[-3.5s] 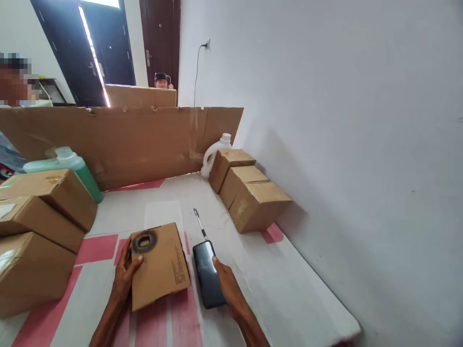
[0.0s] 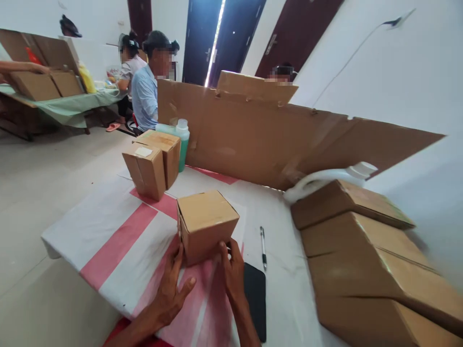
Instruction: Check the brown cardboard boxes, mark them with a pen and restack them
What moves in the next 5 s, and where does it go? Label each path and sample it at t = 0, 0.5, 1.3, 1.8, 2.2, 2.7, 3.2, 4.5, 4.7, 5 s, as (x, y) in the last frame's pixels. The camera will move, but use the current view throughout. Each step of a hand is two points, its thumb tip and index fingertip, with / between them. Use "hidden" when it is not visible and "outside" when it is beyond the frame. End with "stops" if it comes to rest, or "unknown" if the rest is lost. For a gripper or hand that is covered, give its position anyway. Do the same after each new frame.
brown box with torn corner: (206, 225) (199, 222) (201, 242) (225, 261) (224, 295) (209, 300) (218, 255) (200, 269) (207, 275) (210, 273)
black and white pen: (263, 248) (263, 248) (263, 248) (263, 248) (263, 248) (263, 248) (263, 248) (263, 248) (268, 240) (271, 245)
left hand: (188, 273)/(180, 245) (177, 226)/(181, 222) unknown
right hand: (222, 242)/(218, 236) (235, 253)/(224, 239) (235, 263)/(232, 243) (295, 275)/(263, 249) (290, 296)/(253, 293) (253, 326)/(238, 312) (236, 264)/(239, 243) (267, 299)/(263, 268) (277, 254)/(273, 258) (278, 242)/(284, 256)

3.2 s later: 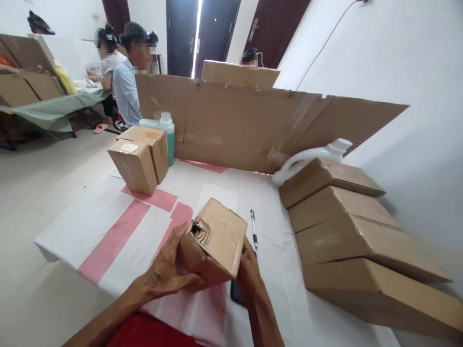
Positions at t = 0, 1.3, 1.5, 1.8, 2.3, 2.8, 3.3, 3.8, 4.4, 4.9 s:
brown box with torn corner: (213, 241) (218, 262) (228, 267) (229, 264) (226, 260) (225, 260) (223, 261) (226, 264) (225, 261) (207, 262)
black and white pen: (254, 229) (254, 229) (261, 221) (262, 225) (319, 245) (335, 246) (288, 215) (296, 231) stops
black smartphone: (237, 292) (237, 292) (237, 292) (237, 292) (237, 292) (237, 292) (237, 292) (253, 277) (272, 285) (246, 295)
left hand: (202, 278)/(190, 220) (225, 234)/(224, 221) (234, 239)/(234, 227) (235, 236)/(236, 225) (232, 231)/(238, 221) (232, 233)/(239, 222) (231, 231)/(232, 220) (232, 233)/(234, 223) (234, 232)/(234, 222) (233, 236)/(237, 226)
right hand: (224, 244)/(227, 225) (249, 268)/(246, 242) (262, 231)/(260, 235) (264, 220)/(270, 232) (274, 232)/(268, 235) (265, 234)/(260, 242) (261, 220)/(263, 227) (251, 247)/(260, 253) (265, 272)/(254, 264) (271, 279)/(217, 272)

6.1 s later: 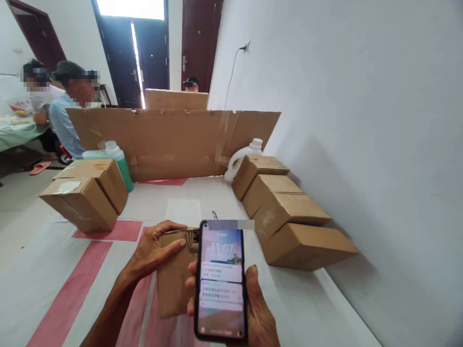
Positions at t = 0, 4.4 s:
brown box with torn corner: (175, 275) (293, 265)
narrow brown box with burn hole: (78, 204) (146, 225)
left hand: (186, 240)/(188, 231) (171, 272)/(164, 237)

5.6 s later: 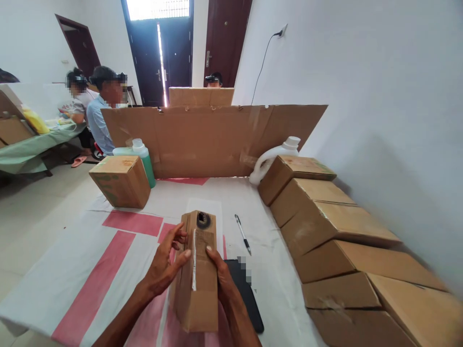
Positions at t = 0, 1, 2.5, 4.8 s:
narrow brown box with burn hole: (197, 270) (207, 297) (200, 300) hidden
black and white pen: (242, 234) (243, 230) (245, 222) (228, 231)
black smartphone: (245, 294) (245, 294) (245, 294) (207, 273)
left hand: (190, 250)/(184, 222) (200, 265)/(197, 239) (198, 263)/(195, 236) unknown
right hand: (207, 245)/(192, 243) (248, 242)/(248, 244) (240, 226)/(245, 232) (224, 257)/(188, 273)

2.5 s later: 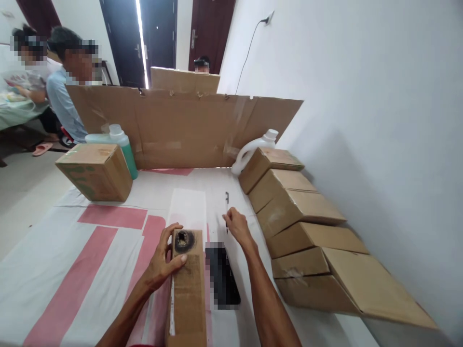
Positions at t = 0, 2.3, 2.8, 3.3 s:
narrow brown box with burn hole: (187, 287) hidden hidden (177, 283)
black and white pen: (227, 210) (214, 223) stops
black smartphone: (223, 276) (194, 266) (195, 269) (206, 269)
right hand: (223, 214)/(227, 220) (210, 248)/(175, 266) (209, 251)/(172, 262) (227, 252)/(188, 256)

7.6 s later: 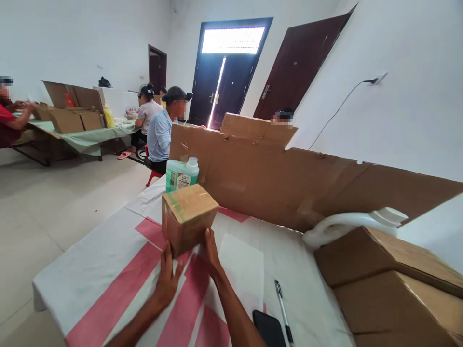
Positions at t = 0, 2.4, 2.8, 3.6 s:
brown box with green print: (189, 218) (211, 276) (215, 296) (213, 294)
right hand: (209, 230)/(202, 224) (244, 298)/(240, 285) (259, 265)/(249, 275) (247, 265)/(232, 272)

